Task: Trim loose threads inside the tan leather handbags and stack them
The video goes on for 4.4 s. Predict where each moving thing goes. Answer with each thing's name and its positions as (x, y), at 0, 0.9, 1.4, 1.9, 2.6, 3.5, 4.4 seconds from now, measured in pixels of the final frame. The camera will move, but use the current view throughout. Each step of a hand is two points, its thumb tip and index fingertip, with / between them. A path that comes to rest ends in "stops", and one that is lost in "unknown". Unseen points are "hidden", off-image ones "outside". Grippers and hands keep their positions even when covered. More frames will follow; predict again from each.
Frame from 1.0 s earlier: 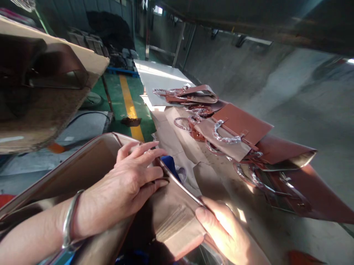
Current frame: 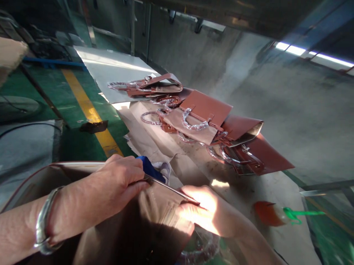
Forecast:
tan leather handbag with beige lining: (130, 221) (112, 230) (100, 241) (106, 234) (115, 223) (99, 229) (107, 225)
left hand: (144, 180)/(142, 191) (123, 181)/(123, 192) (124, 178)/(118, 187) (125, 172)/(117, 182) (129, 168)/(119, 179) (91, 169)/(89, 181) (100, 166)/(92, 177)
right hand: (176, 219)/(191, 215) (171, 196)/(187, 207) (170, 196)/(187, 206) (168, 194)/(169, 189) (144, 184)/(161, 188) (147, 190)/(165, 197) (143, 181)/(156, 185)

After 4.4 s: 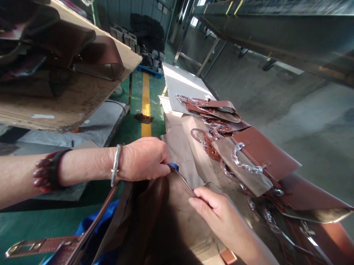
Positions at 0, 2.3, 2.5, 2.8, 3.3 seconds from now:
tan leather handbag with beige lining: (155, 225) (147, 190) (141, 213) (153, 218) (133, 190)
left hand: (165, 166)/(156, 172) (140, 114)/(151, 113) (144, 155)/(154, 150) (149, 189)/(163, 188) (155, 170)/(172, 171)

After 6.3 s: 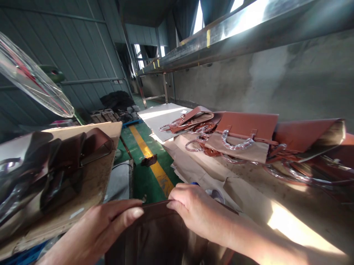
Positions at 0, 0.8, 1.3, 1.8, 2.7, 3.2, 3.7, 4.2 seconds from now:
tan leather handbag with beige lining: (160, 239) (180, 242) (178, 246) (176, 248) (182, 252) (179, 253) (177, 252) (175, 252)
left hand: (143, 209)/(144, 208) (166, 201)/(171, 200) (166, 200)/(171, 199) (167, 203)/(169, 203) (189, 208)/(185, 224) stops
right hand: (171, 203)/(177, 213) (193, 203)/(198, 204) (191, 197)/(201, 201) (189, 195)/(202, 199) unknown

